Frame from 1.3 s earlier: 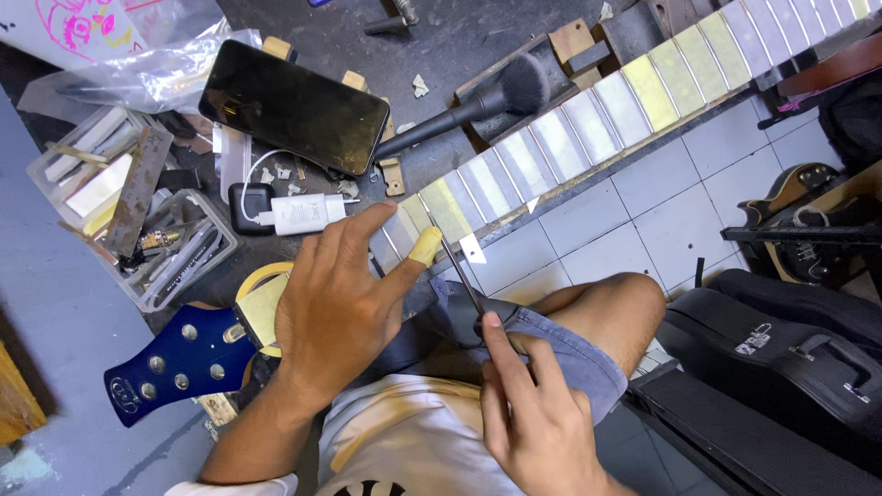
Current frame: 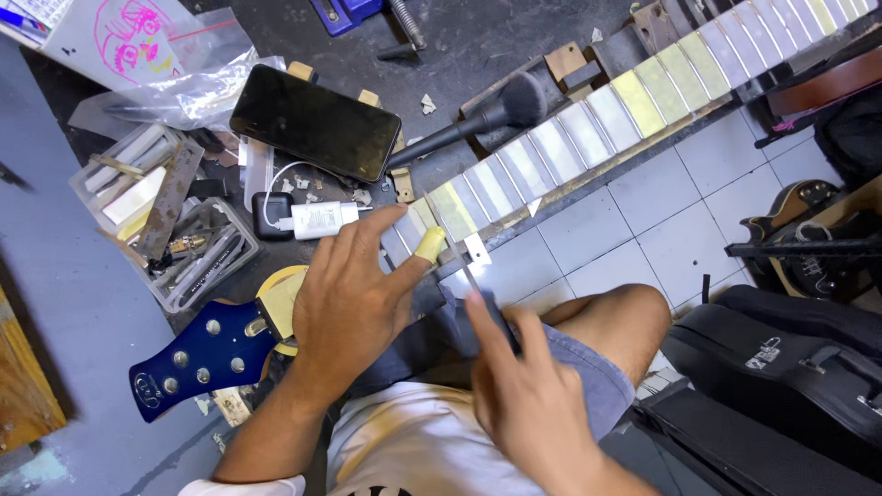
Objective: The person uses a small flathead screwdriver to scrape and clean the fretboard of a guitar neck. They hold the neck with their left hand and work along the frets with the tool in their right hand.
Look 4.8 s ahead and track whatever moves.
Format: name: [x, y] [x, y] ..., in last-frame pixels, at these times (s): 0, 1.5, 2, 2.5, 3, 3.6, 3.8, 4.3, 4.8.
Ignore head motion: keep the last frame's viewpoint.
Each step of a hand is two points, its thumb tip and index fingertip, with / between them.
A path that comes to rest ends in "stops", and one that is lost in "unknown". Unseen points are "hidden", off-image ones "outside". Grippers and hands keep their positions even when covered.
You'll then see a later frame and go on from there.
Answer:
small screwdriver-like file with black and blue handle: [475, 289] [488, 301] [487, 307] [483, 296] [488, 300] [476, 296] [453, 250] [480, 295] [528, 262]
right hand: [480, 367]/[468, 295] [499, 356]/[494, 303] [500, 362]/[496, 311] [499, 357]/[494, 304] [495, 356]/[493, 299] [485, 361]/[479, 298] [476, 337]/[455, 266] [501, 387]/[476, 303] [534, 312]/[541, 264]

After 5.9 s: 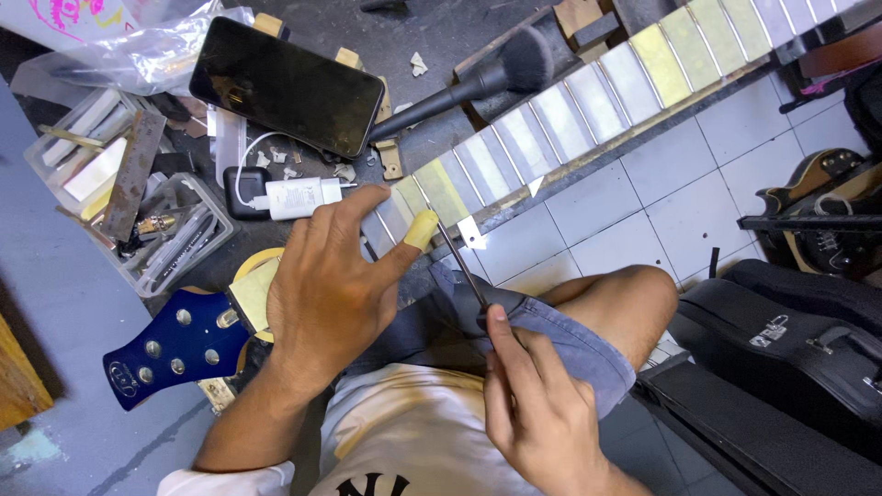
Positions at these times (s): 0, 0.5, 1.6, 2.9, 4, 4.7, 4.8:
small screwdriver-like file with black and blue handle: [484, 302] [471, 279] [515, 285] [461, 244] [449, 231] [488, 306] [486, 300]
left hand: [380, 247]/[413, 239] [393, 243]/[411, 249] [401, 241]/[404, 235] [392, 250]/[419, 236] [406, 242]/[415, 234] [397, 244]/[411, 234] [410, 246]/[399, 202]
right hand: [495, 347]/[491, 299] [484, 337]/[482, 291] [535, 341]/[539, 289] [483, 301]/[480, 244] [470, 295]/[465, 242] [498, 355]/[494, 294] [504, 350]/[490, 298]

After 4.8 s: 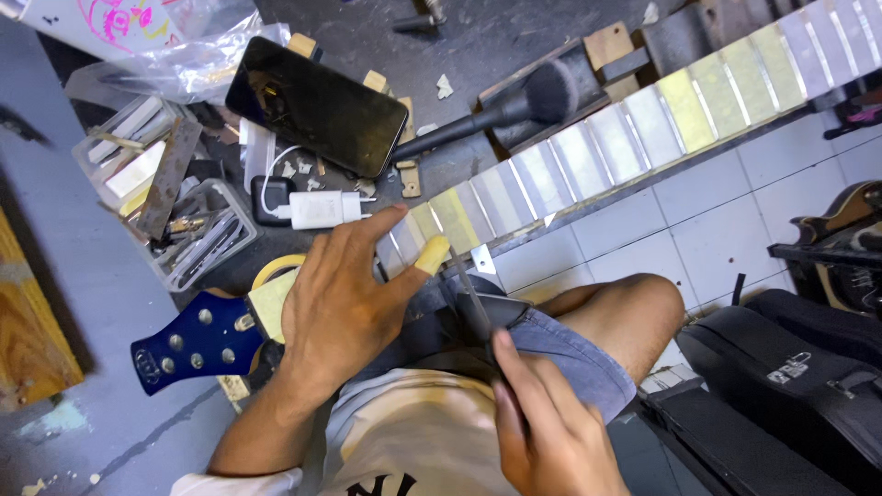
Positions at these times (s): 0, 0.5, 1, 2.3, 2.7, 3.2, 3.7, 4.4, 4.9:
small screwdriver-like file with black and blue handle: [489, 331] [474, 272] [493, 346] [488, 328] [489, 346] [491, 341] [486, 299] [490, 334] [479, 301]
left hand: [420, 270]/[413, 227] [405, 266]/[414, 278] [416, 271]/[408, 280] [390, 284]/[422, 277] [409, 278]/[431, 262] [399, 273]/[440, 258] [397, 271]/[430, 262] [416, 281]/[402, 214] [388, 278]/[430, 261]
right hand: [503, 381]/[493, 330] [494, 333]/[491, 268] [511, 394]/[506, 341] [501, 393]/[511, 336] [502, 401]/[499, 346] [506, 392]/[504, 334] [502, 362]/[500, 309] [500, 385]/[492, 339] [499, 365]/[496, 310]

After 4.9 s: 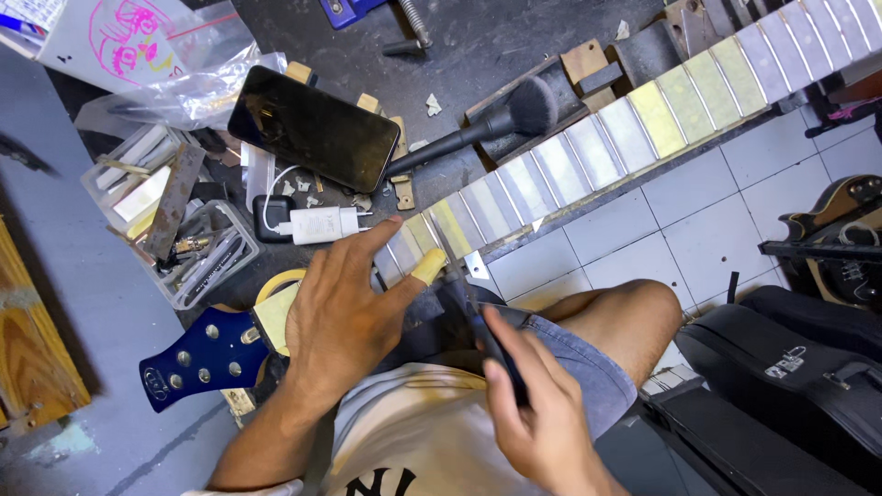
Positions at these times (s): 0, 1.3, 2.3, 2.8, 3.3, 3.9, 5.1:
small screwdriver-like file with black and blue handle: [473, 306] [461, 294] [473, 313] [455, 280] [452, 270] [490, 334] [453, 268]
left hand: [386, 288]/[426, 270] [404, 284]/[418, 283] [412, 285]/[425, 281] [407, 273]/[422, 278] [405, 271]/[415, 271] [399, 275]/[414, 273] [406, 271]/[410, 284]
right hand: [495, 365]/[489, 313] [482, 350]/[480, 292] [498, 372]/[491, 315] [476, 350]/[477, 293] [475, 341]/[468, 281] [502, 388]/[488, 336] [471, 326]/[469, 267]

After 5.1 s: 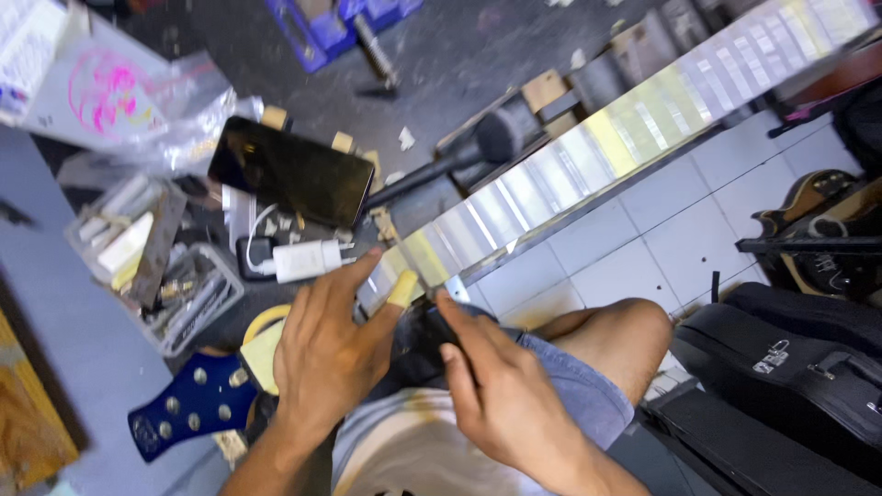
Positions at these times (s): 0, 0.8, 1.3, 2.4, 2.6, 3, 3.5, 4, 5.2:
small screwdriver-like file with black and blue handle: [429, 296] [457, 353] [461, 359] [453, 335] [447, 321] [450, 322] [468, 340] [472, 367] [437, 303]
right hand: [450, 352]/[445, 295] [479, 401]/[470, 340] [480, 410]/[474, 351] [479, 396]/[469, 345] [471, 379]/[461, 324] [476, 379]/[466, 319] [491, 399]/[489, 334] [492, 421]/[483, 370] [459, 371]/[451, 312]

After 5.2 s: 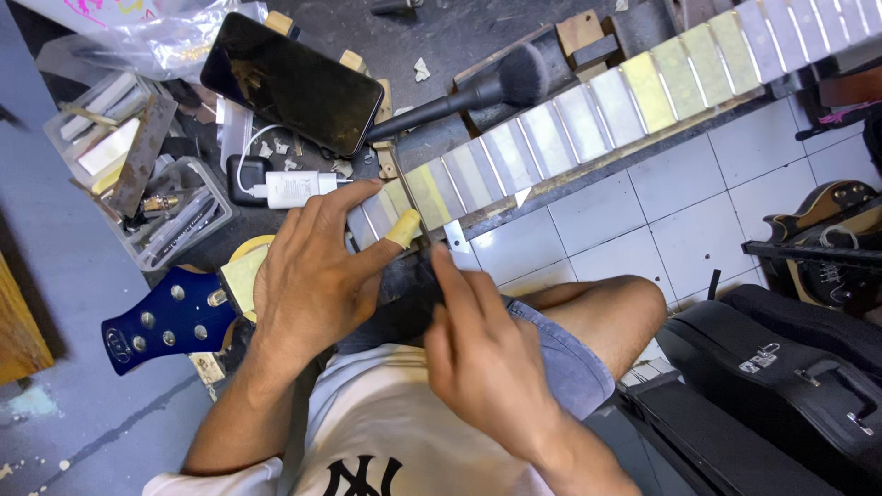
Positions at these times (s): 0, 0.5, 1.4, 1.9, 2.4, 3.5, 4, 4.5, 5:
small screwdriver-like file with black and blue handle: [430, 245] [449, 283] [439, 266] [461, 256] [474, 283] [430, 242] [431, 251] [448, 284] [435, 248]
left hand: [373, 257]/[394, 250] [368, 257]/[392, 249] [371, 247]/[393, 245] [390, 247]/[384, 230] [395, 268]/[400, 272] [396, 249]/[385, 250] [393, 247]/[381, 256] [395, 248]/[385, 253] [393, 239]/[391, 245]
right hand: [445, 319]/[444, 255] [473, 344]/[472, 284] [462, 330]/[460, 270] [475, 314]/[473, 259] [492, 338]/[495, 283] [445, 320]/[444, 256] [446, 328]/[445, 262] [466, 341]/[462, 286] [453, 319]/[456, 259]

